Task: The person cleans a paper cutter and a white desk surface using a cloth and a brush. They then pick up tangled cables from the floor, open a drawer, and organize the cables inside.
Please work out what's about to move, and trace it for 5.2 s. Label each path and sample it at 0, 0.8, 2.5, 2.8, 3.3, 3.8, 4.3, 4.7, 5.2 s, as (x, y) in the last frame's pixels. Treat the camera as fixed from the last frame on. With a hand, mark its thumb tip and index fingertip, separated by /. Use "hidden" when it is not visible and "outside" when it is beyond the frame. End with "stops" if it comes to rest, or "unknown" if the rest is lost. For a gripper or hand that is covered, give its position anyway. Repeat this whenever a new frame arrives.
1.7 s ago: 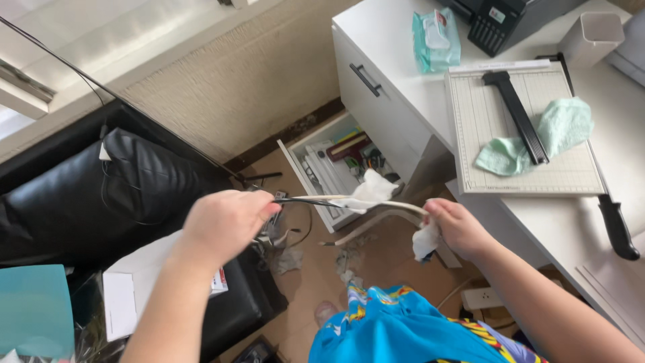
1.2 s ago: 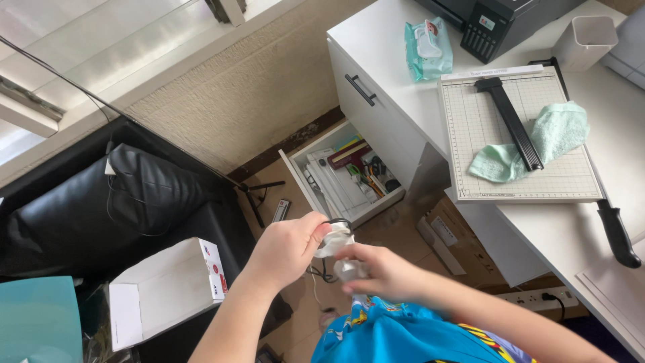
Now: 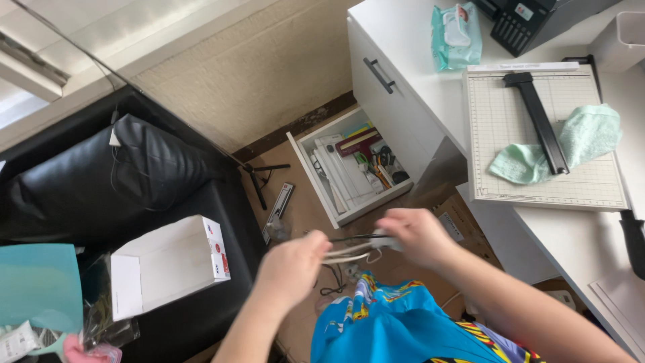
white USB cable: (345, 254) (303, 241) (313, 223) (303, 244) (299, 231) (275, 233) (262, 231) (307, 257) (345, 264)
black USB cable: (348, 240) (310, 239) (575, 244) stops
crumpled white wet wipe: (383, 241) (490, 221) (459, 134) (427, 165) (380, 213) (342, 202) (286, 231) (397, 250) (356, 260)
left hand: (328, 251)/(322, 260) (296, 238)/(294, 252) (283, 220)/(279, 203) (290, 214)/(282, 183) (216, 264)/(225, 242) (268, 246)/(265, 252) (247, 229)/(235, 236) (232, 266)/(217, 273) (327, 260)/(330, 240)
right hand: (381, 226)/(384, 244) (506, 212)/(492, 210) (481, 132)/(478, 121) (294, 208)/(303, 225) (374, 192)/(386, 211) (351, 188)/(349, 184) (271, 237)/(291, 256) (385, 256)/(402, 271) (354, 267)/(369, 270)

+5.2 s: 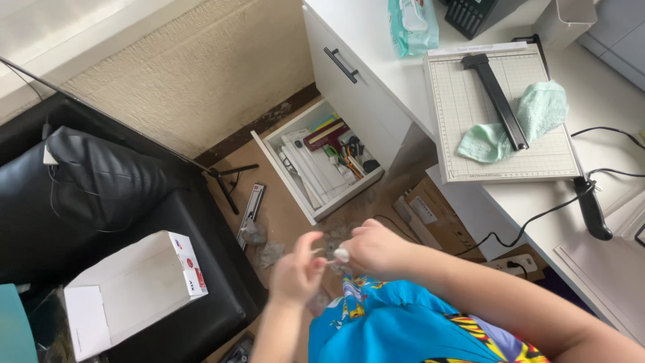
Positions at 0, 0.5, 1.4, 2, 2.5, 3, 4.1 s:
white USB cable: (331, 261) (338, 225) (325, 243) (348, 241) (288, 175) (234, 275) (278, 222)
crumpled white wet wipe: (342, 256) (403, 221) (424, 203) (448, 162) (312, 184) (401, 231) (420, 181)
left hand: (312, 261)/(312, 239) (299, 286)/(290, 262) (228, 271)/(223, 282) (342, 219)/(354, 223) (277, 172)/(291, 173) outside (97, 249)/(87, 259)
right hand: (340, 264)/(356, 264) (409, 232)/(410, 237) (415, 209)/(433, 223) (480, 143)/(462, 147) (302, 189)/(315, 204) (399, 238)/(399, 250) (419, 180)/(425, 202)

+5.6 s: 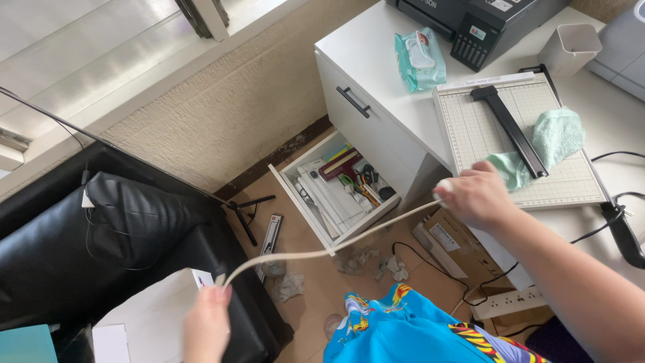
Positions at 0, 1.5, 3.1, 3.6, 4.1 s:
white USB cable: (333, 250) (387, 281) (244, 253) (264, 277) (276, 268)
crumpled white wet wipe: (443, 190) (403, 216) (433, 261) (483, 258) (445, 246)
left hand: (223, 295)/(225, 307) (398, 286)/(399, 276) unknown
right hand: (439, 193)/(455, 208) (397, 216)/(408, 241) (433, 267)/(436, 278) (493, 255)/(478, 272) (461, 237)/(451, 242)

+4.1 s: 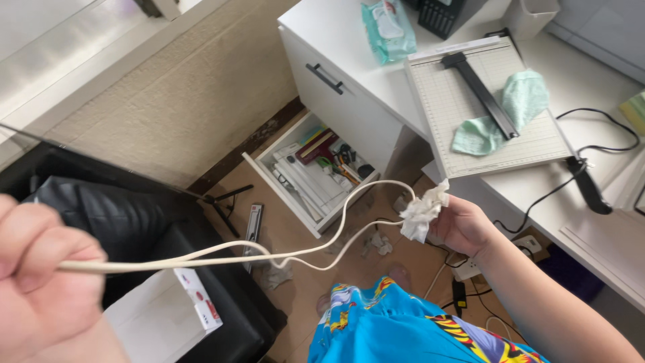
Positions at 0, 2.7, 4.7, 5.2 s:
white USB cable: (257, 254) (318, 252) hidden (148, 231)
black USB cable: (554, 190) (563, 173) (373, 52) (316, 143)
crumpled white wet wipe: (423, 212) (565, 175) (605, 170) (524, 214)
right hand: (438, 201)/(429, 207) (558, 173)/(554, 190) (599, 133)/(586, 162) (550, 215)/(540, 212)

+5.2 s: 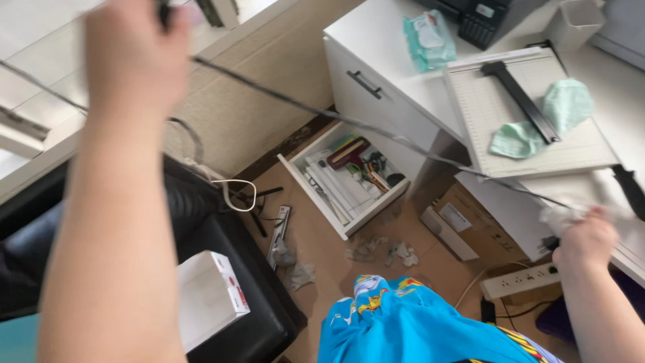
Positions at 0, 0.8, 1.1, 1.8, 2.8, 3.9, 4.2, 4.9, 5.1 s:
white USB cable: (227, 187) (352, 138) (299, 157) hidden (373, 254) (332, 125) (249, 204) (317, 181) (302, 195)
black USB cable: (368, 128) (356, 134) (296, 145) hidden (421, 102) (364, 198) (206, 209) (316, 156) (293, 137)
crumpled white wet wipe: (564, 217) (370, 143) (390, 237) (488, 316) hidden (418, 274) stops
left hand: (173, 0)/(160, 21) (327, 39)/(320, 46) (169, 14)/(167, 29) unknown
right hand: (592, 221)/(582, 218) (365, 169)/(368, 166) (393, 251)/(393, 259) (505, 291)/(504, 311) unknown

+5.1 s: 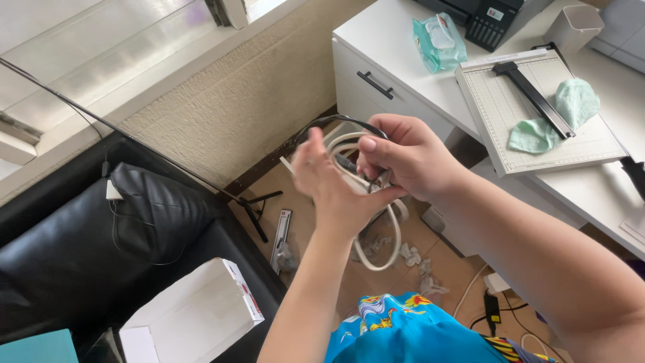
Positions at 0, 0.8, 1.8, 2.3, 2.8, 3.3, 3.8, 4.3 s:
white USB cable: (373, 197) (315, 212) (408, 78) (307, 171) (323, 181) (351, 72) (299, 126) (222, 207)
black USB cable: (363, 136) (339, 212) (436, 58) (463, 88) (461, 137) (360, 118) (405, 91) (448, 81)
left hand: (405, 201)/(313, 140) (316, 198)/(308, 202) (354, 60)/(359, 66) (281, 175)/(270, 166) (272, 162)/(256, 157) (341, 106)/(328, 86) (216, 162)/(214, 156) (98, 208)/(92, 205)
right hand: (358, 148)/(362, 161) (313, 174)/(323, 183) (523, 74)/(512, 80) unknown

